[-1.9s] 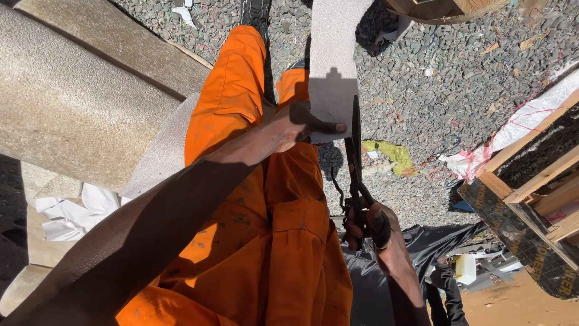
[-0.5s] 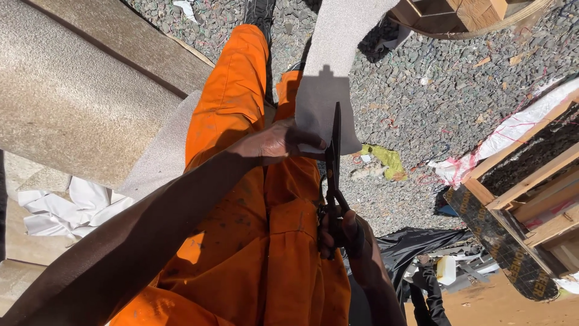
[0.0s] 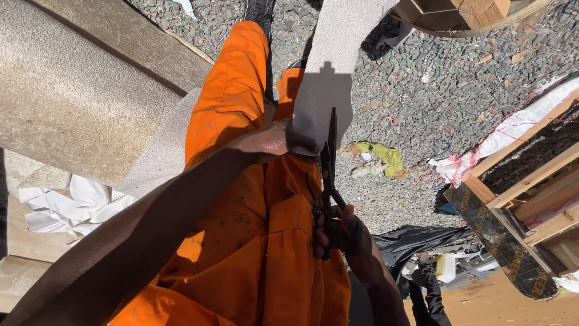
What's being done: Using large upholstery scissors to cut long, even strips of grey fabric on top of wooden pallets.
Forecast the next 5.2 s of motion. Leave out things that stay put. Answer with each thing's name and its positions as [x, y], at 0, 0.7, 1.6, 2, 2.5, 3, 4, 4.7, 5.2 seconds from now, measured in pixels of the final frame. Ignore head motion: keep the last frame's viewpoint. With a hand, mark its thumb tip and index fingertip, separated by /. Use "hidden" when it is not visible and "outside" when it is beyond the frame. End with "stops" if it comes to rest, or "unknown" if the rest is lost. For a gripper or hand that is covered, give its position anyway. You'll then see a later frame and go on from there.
large black upholstery scissors: [327, 179] [327, 178] [334, 168] [331, 169] [336, 163] [353, 143] [372, 101] [366, 97] [354, 97]
long light grey fabric piece: [331, 72] [331, 71] [338, 70] [337, 72] [347, 74] [358, 61] [370, 27] outside outside
left hand: [306, 145]/[313, 148] [303, 136]/[312, 139] [325, 153]/[325, 152] [312, 153]/[312, 154] [308, 173]/[306, 170] [310, 165]/[301, 177] [316, 175]/[308, 177] [312, 172]/[298, 174] [296, 118]/[279, 71]
right hand: [356, 205]/[317, 227] [358, 202]/[319, 228] [353, 203]/[323, 222] [350, 203]/[326, 224] [352, 198]/[329, 216] [366, 184]/[339, 203] [412, 135]/[359, 158] [402, 133]/[348, 158] [363, 137]/[332, 161]

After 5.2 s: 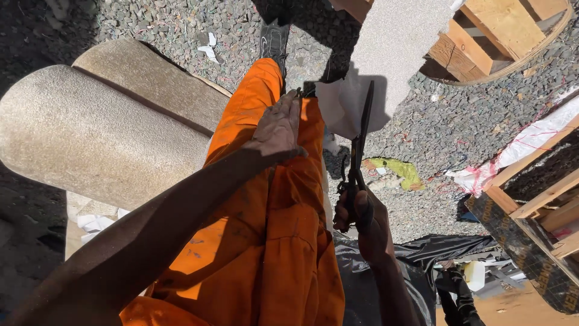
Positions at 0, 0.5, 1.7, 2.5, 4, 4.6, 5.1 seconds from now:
large black upholstery scissors: [357, 156] [354, 145] [324, 167] [341, 144] [340, 118] [340, 121] [343, 134]
long light grey fabric piece: [389, 54] [387, 45] [378, 27] [381, 42] [378, 4] [376, 1] [385, 11]
left hand: [311, 155]/[294, 116] [329, 115]/[339, 118] [333, 120]/[326, 124] [331, 155]/[302, 152] [310, 162]/[309, 120] [346, 100]/[332, 104] [348, 96]/[336, 104]
right hand: [364, 193]/[342, 206] [353, 185]/[329, 199] [338, 208]/[304, 200] [353, 195]/[314, 194] [361, 162]/[314, 168] [335, 155]/[314, 176] [370, 177]/[313, 176]

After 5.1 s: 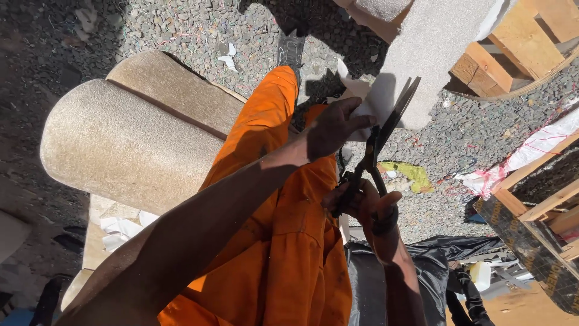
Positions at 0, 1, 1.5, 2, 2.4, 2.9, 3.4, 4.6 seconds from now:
large black upholstery scissors: [372, 150] [394, 146] [408, 135] [413, 122] [405, 126] [405, 126] [403, 129] [387, 145]
long light grey fabric piece: [425, 54] [413, 69] [420, 69] [417, 68] [423, 55] [427, 42] [435, 30] [409, 48]
left hand: [379, 118]/[367, 123] [376, 143]/[370, 149] [365, 154]/[357, 161] [357, 170]/[351, 175] [346, 161]/[340, 164] [345, 160]/[341, 153] [341, 139]/[339, 106] [378, 103]/[380, 91]
right hand: [402, 192]/[340, 186] [431, 190]/[372, 192] [442, 177]/[382, 183] [451, 170]/[384, 166] [448, 175]/[370, 167] [452, 174]/[380, 174] [439, 171]/[375, 180] [417, 183]/[358, 187]

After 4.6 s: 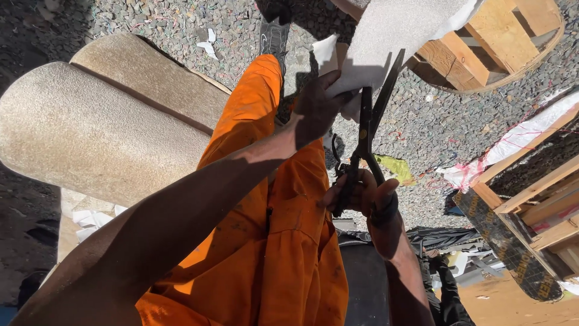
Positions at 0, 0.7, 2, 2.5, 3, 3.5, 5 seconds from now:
large black upholstery scissors: [365, 138] [368, 131] [406, 105] [427, 74] [467, 26] outside [421, 4]
long light grey fabric piece: [389, 36] [386, 45] [393, 72] [393, 84] [393, 86] [401, 80] outside
left hand: [357, 93]/[360, 81] [355, 121]/[353, 124] [326, 162]/[317, 168] [320, 178]/[308, 183] [321, 192]/[305, 197] [324, 191]/[306, 194] outside
right hand: [392, 177]/[336, 180] [406, 178]/[343, 179] [443, 154]/[366, 151] [479, 122]/[394, 136] [507, 87]/[432, 79] [544, 43]/[521, 18] [456, 45]/[393, 90]

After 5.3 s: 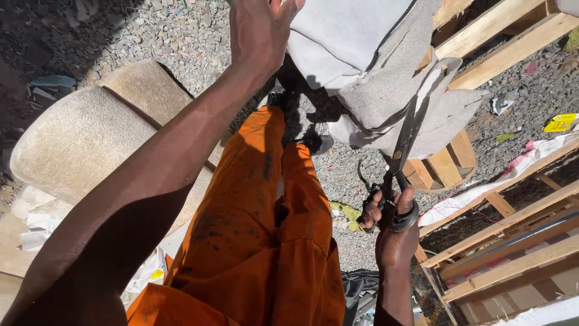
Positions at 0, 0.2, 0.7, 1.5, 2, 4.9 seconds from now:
large black upholstery scissors: [398, 159] [407, 182] [495, 252] outside [505, 279] hidden
dark grey patterned fabric with white backing: [349, 34] [357, 41] [392, 37] [398, 92] [402, 178] hidden
right hand: [411, 192]/[373, 198] [416, 219]/[378, 222] [399, 269]/[414, 271] [468, 244]/[483, 238] [414, 314]/[429, 296] unknown

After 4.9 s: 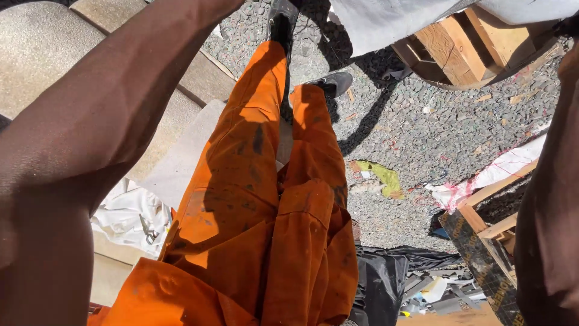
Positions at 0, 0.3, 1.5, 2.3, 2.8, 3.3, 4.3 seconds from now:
large black upholstery scissors: hidden [571, 37] [431, 132] [404, 175] [382, 195] [393, 172] outside
dark grey patterned fabric with white backing: hidden [447, 18] [421, 96] [404, 88] [532, 35] outside outside

